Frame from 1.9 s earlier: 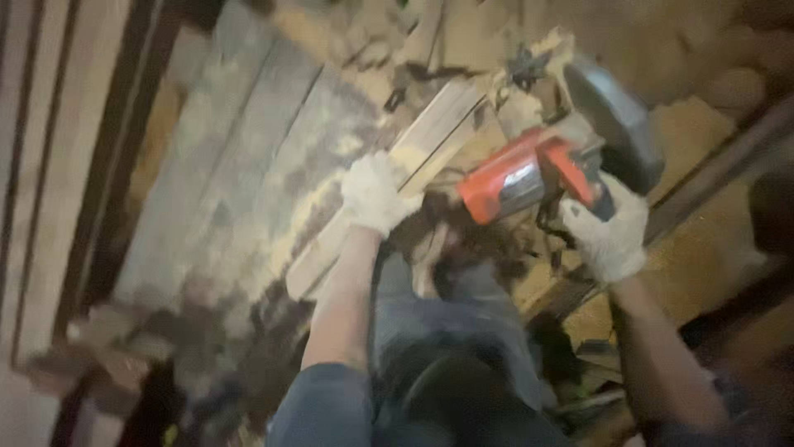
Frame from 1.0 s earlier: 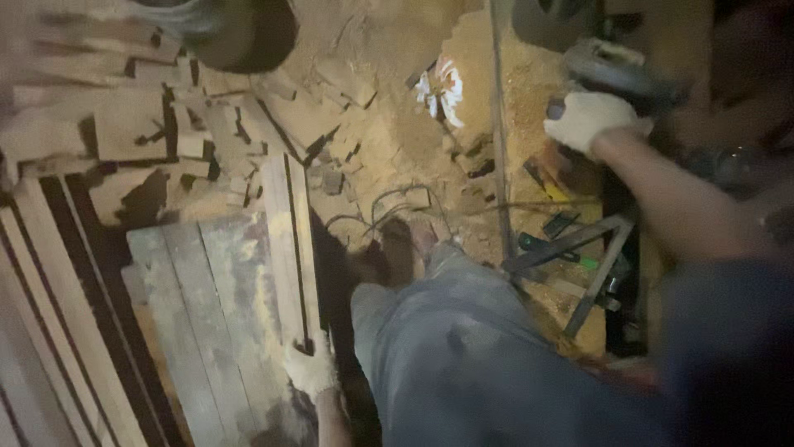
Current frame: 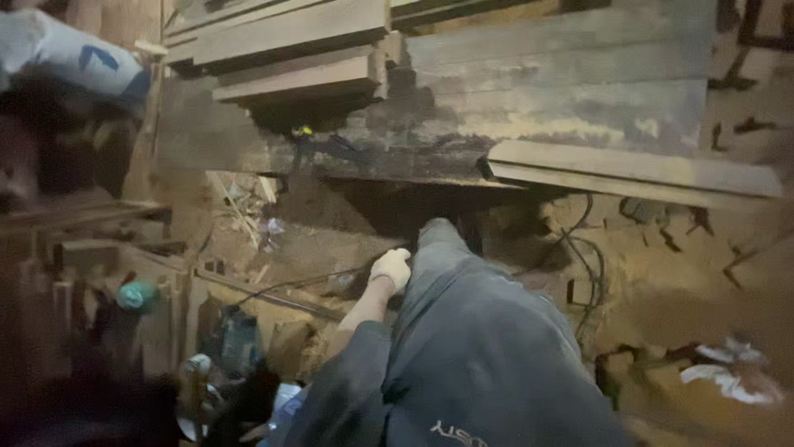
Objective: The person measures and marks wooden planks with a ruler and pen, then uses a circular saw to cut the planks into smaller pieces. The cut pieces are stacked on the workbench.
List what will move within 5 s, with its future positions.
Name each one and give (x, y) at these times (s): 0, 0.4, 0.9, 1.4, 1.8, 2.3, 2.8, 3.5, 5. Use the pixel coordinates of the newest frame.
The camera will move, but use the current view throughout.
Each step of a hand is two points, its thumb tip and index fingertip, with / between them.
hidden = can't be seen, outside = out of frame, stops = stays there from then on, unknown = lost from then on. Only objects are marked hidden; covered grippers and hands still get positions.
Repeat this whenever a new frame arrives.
pale grooved wooden plank: (633, 174) (633, 174) (633, 174) (633, 174) (614, 212) (604, 105) (584, 82) stops
reddish grooved wooden plank: (292, 31) (292, 31) (292, 31) (292, 31) (292, 31) (292, 31) (292, 31) (343, 82) (586, 201)
left hand: (405, 265)/(407, 256) (395, 233)/(392, 219) (402, 235)/(398, 221) (407, 227)/(401, 215) (376, 259)/(374, 252) (380, 248)/(382, 241) (241, 141)/(221, 123) (304, 116)/(305, 71) (598, 274)/(619, 230)
right hand: (610, 301)/(608, 301) (568, 300)/(571, 292) (541, 243)/(547, 241) (627, 223)/(642, 206) (590, 219)/(594, 186) (555, 126)/(572, 79) (488, 140)/(498, 115) (536, 336)/(545, 334) outside

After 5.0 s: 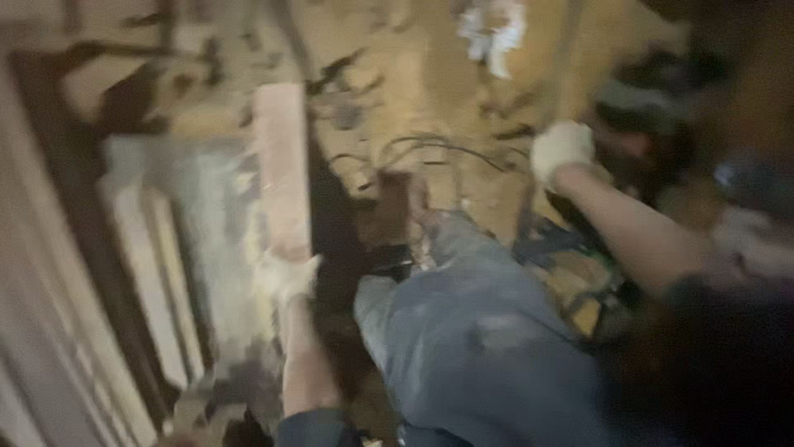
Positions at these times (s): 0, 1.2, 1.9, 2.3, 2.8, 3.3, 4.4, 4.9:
reddish grooved wooden plank: (285, 217) (280, 219) (281, 213) (272, 220) (274, 211) (281, 196) (267, 203) (271, 195)
left hand: (320, 257)/(270, 250) (307, 249)/(250, 239) (307, 234)/(250, 226) (302, 232)/(244, 227) (305, 236)/(243, 229) (314, 233)/(252, 224) (299, 220)/(239, 215) (299, 215)/(243, 211)
right hand: (544, 156)/(552, 151) (422, 213)/(428, 202) (437, 239)/(444, 227) (441, 275)/(445, 263) (450, 240)/(452, 230) (447, 255)/(447, 245) (469, 285)/(474, 273) (528, 142)/(540, 134)

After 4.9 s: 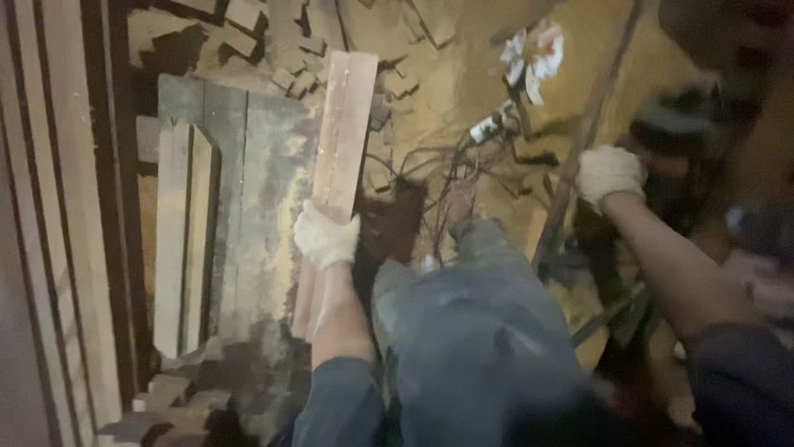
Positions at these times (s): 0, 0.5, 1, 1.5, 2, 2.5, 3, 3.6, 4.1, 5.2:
orange circular saw: (676, 143) (676, 143) (664, 137) (380, 159) (316, 153) (268, 153) (260, 144) (241, 133) (231, 117) (339, 58)
reddish grooved wooden plank: (335, 192) (333, 186) (331, 210) (330, 200) (330, 195) (320, 200) (322, 201) (317, 202) (312, 197) (329, 197)
left hand: (356, 217)/(304, 203) (357, 217)/(304, 204) (363, 207)/(305, 197) (354, 203)/(306, 193) (338, 196)/(305, 185) (357, 198)/(311, 181) (357, 192)/(308, 179) (345, 183)/(309, 183) (330, 189)/(303, 183) (357, 197)/(306, 185)
right hand: (582, 187)/(592, 182) (641, 151)/(658, 152) (692, 114)/(701, 118) (480, 173)/(477, 174) (396, 176)/(402, 160) (379, 155)/(385, 158) (372, 149)/(379, 150) (363, 140)/(370, 138) (348, 125)/(359, 119) (464, 79)/(452, 57)

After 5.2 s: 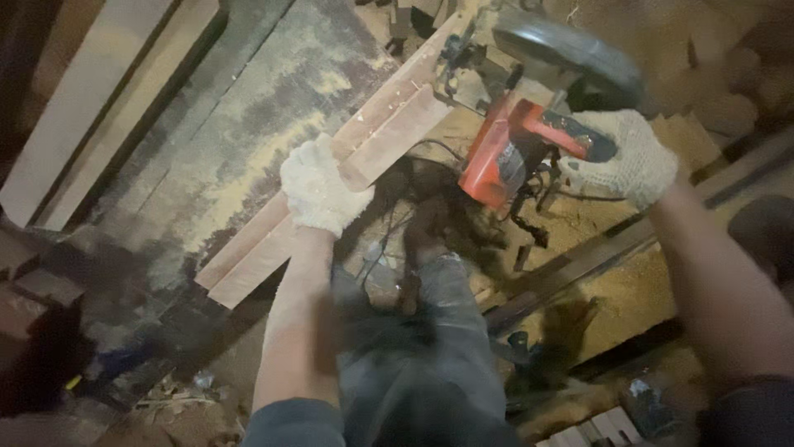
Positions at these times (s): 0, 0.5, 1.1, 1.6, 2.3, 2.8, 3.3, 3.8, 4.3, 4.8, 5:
orange circular saw: (533, 106) (544, 110) (510, 95) (475, 86) (609, 173) (578, 222) (583, 182) (571, 192) (546, 195) (509, 186) (479, 166)
reddish grooved wooden plank: (341, 168) (349, 165) (342, 176) (341, 182) (335, 175) (290, 87) (225, 173) (347, 139) (336, 125) (340, 140) (343, 142)
left hand: (369, 187)/(326, 138) (373, 188)/(336, 145) (374, 191)/(334, 144) (371, 188)/(333, 144) (367, 186)/(318, 138) (310, 157)/(253, 99) (156, 183)/(185, 179) (317, 174)/(324, 171) (333, 177)/(288, 135) (354, 179)/(306, 136) (358, 184)/(314, 136)
right hand: (561, 169)/(563, 133) (573, 174)/(575, 135) (549, 148)/(544, 113) (510, 139)/(506, 105) (606, 226)/(604, 235) (569, 269)/(569, 270) (578, 229)/(572, 237) (572, 233)/(569, 235) (553, 243)/(552, 239) (517, 234)/(520, 224) (486, 212)/(495, 194)

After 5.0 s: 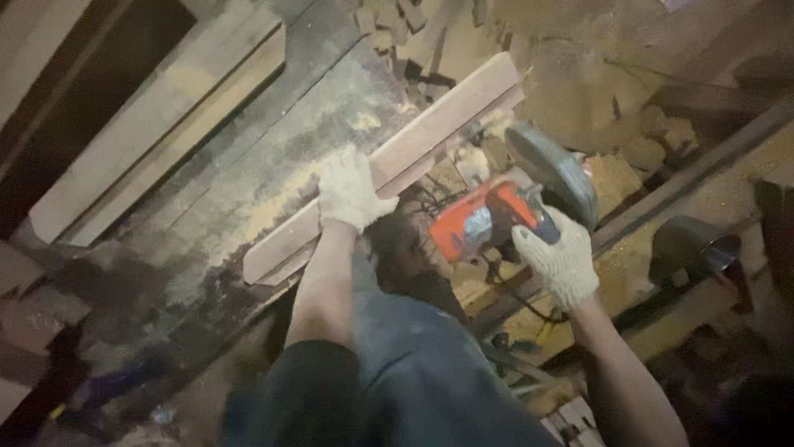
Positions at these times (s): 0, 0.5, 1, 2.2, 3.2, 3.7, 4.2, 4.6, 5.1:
orange circular saw: (511, 196) (484, 154) (479, 156) (469, 149) (517, 216) (473, 191) (454, 154) (448, 142) (450, 132)
reddish grooved wooden plank: (385, 168) (382, 177) (374, 180) (383, 175) (354, 166) (380, 147) (366, 150) (361, 154) (357, 159)
left hand: (394, 205)/(358, 160) (390, 194)/(364, 160) (392, 195)/(362, 165) (378, 201)/(360, 162) (384, 184)/(349, 148) (382, 188)/(349, 145) (377, 196)/(358, 147) (382, 192)/(360, 143) (382, 188)/(356, 151)
right hand: (517, 234)/(522, 220) (488, 189)/(492, 179) (491, 191)/(492, 186) (481, 196)/(484, 182) (509, 259)/(516, 249) (467, 229)/(471, 228) (445, 192)/(455, 184) (440, 184)/(444, 181) (444, 176)/(447, 177)

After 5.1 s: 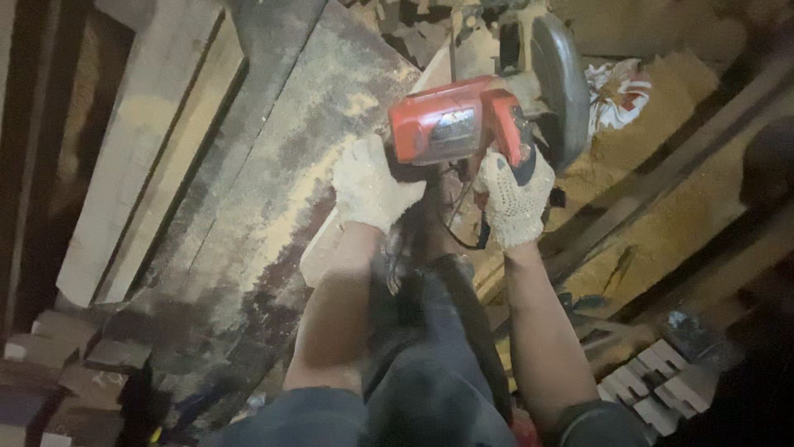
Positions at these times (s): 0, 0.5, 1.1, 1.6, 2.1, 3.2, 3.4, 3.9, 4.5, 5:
orange circular saw: (490, 99) (487, 75) (529, 105) (588, 87) (594, 74) (558, 67) (552, 70) (563, 93) (685, 198) (761, 285)
reddish grooved wooden plank: (385, 155) (381, 151) (400, 147) (413, 147) (414, 149) (412, 162) (410, 166) (410, 169) (404, 155) (384, 207)
left hand: (420, 180)/(382, 147) (417, 183)/(374, 141) (418, 181)/(380, 149) (428, 187)/(384, 147) (429, 191)/(386, 155) (436, 190)/(392, 158) (435, 191)/(394, 156) (434, 193)/(397, 153) (421, 191)/(377, 151) (390, 238)/(342, 205)
right hand: (492, 157)/(496, 155) (491, 127)/(497, 131) (542, 167)/(542, 148) (634, 153)/(626, 119) (636, 128)/(638, 97) (622, 117)/(608, 83) (617, 119)/(604, 86) (594, 147)/(602, 100) (682, 257)/(680, 245) (735, 270)/(731, 276)

